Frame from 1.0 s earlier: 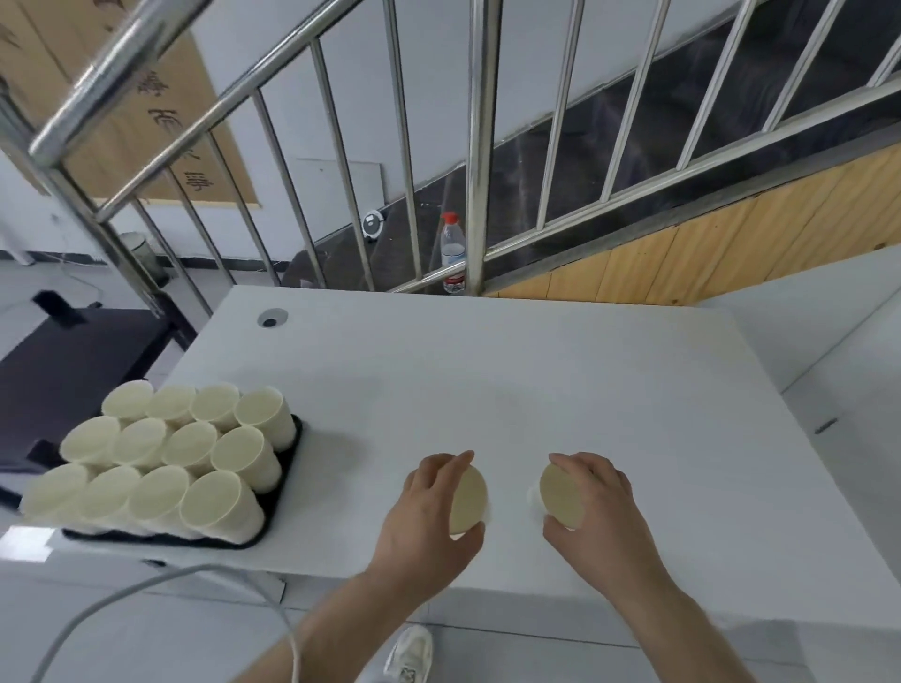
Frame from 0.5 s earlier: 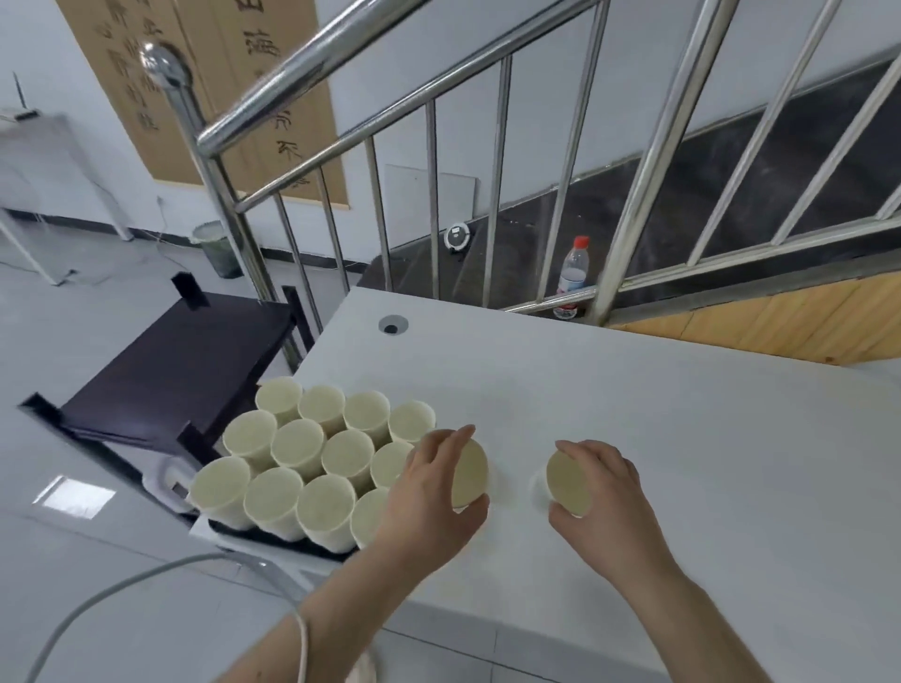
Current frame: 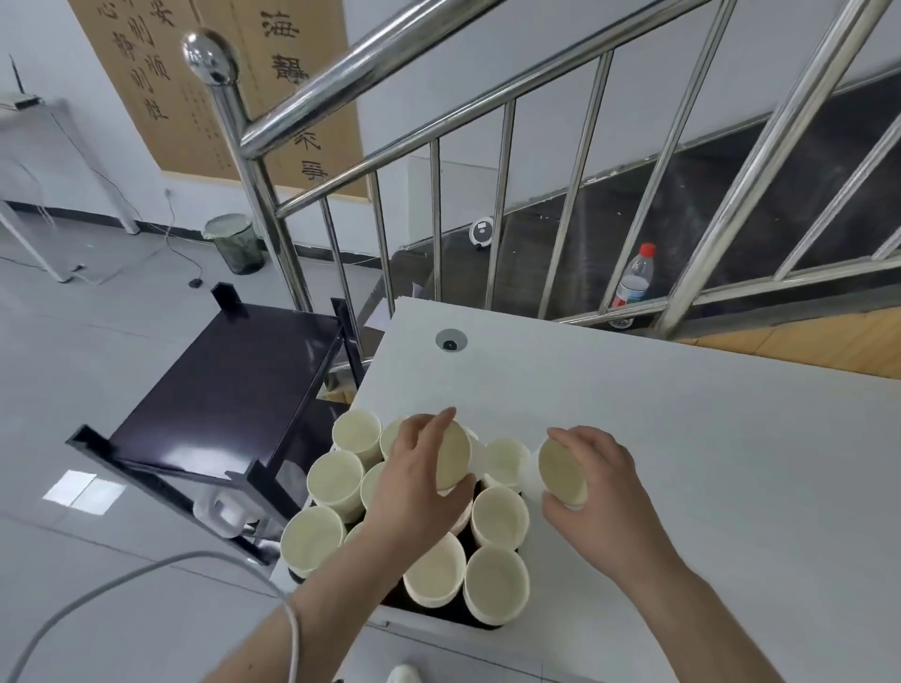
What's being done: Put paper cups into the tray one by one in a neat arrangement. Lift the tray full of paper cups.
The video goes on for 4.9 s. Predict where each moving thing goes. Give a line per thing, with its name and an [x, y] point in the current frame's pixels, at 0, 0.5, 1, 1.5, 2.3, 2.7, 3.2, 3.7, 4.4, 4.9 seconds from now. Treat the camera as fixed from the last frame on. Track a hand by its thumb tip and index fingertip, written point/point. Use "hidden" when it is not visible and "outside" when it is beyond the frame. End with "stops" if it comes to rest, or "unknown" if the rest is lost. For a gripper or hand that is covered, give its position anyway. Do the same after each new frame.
white paper cup: [450, 455] [366, 415] [369, 426] [371, 437] [363, 436] [363, 436] [363, 436] [361, 437] [365, 391] [352, 372]
white paper cup: [560, 472] [467, 435] [406, 430] [403, 442] [409, 445] [409, 445] [409, 445] [409, 444] [415, 400] [405, 382]
black tray of paper cups: [415, 524] [415, 524] [415, 524] [415, 524] [415, 524] [415, 524] [416, 518] [418, 519] [423, 479] [406, 469]
left hand: [470, 472]/[453, 403] [379, 429]/[358, 373] [368, 429]/[366, 378] [369, 434]/[366, 393] [322, 428]/[326, 420] [300, 486]/[310, 480] [313, 520]/[316, 514] [312, 519]/[315, 517] [316, 480]/[321, 480] [302, 466]/[306, 463]
right hand: [548, 489]/[548, 426] [450, 444]/[463, 386] [385, 435]/[399, 388] [385, 442]/[407, 411] [475, 448]/[491, 424] [541, 539]/[541, 535] [499, 561]/[506, 564] [499, 558]/[514, 562] [514, 527]/[539, 539] [508, 526]/[529, 541]

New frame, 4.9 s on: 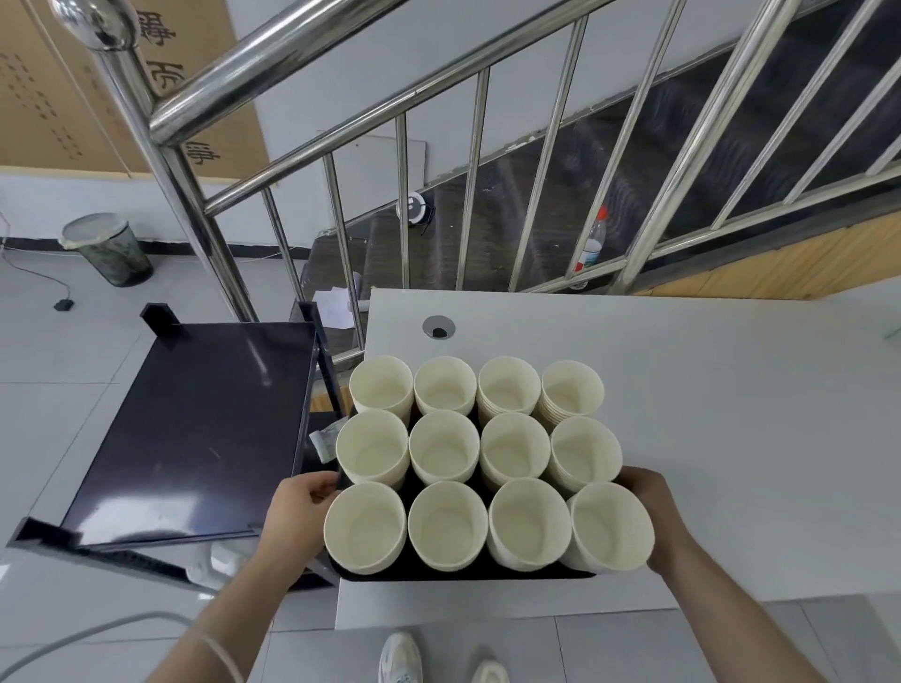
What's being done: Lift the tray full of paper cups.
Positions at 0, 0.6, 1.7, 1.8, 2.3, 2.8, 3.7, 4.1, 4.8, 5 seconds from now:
white paper cup: [381, 384] [281, 464] outside outside outside outside [218, 301] [245, 323] [265, 337] [264, 336]
white paper cup: [445, 384] [360, 453] [3, 469] outside outside [27, 318] [222, 342] [239, 366] [256, 378] [257, 377]
black tray of paper cups: [476, 473] [412, 551] [20, 593] [3, 551] outside outside [165, 401] [180, 408] [199, 414] [199, 414]
left hand: [348, 497]/[353, 493] [264, 623]/[265, 620] outside outside outside outside [157, 327]/[171, 327] [195, 335]/[207, 336] [222, 341]/[231, 345] [219, 341]/[222, 344]
right hand: [588, 503]/[604, 510] [545, 557]/[563, 558] [174, 614]/[185, 620] [141, 579]/[155, 582] [99, 469]/[106, 476] [53, 482]/[7, 495] [132, 511]/[119, 521] [124, 509]/[104, 519] [138, 505]/[111, 506] [139, 500]/[126, 515]

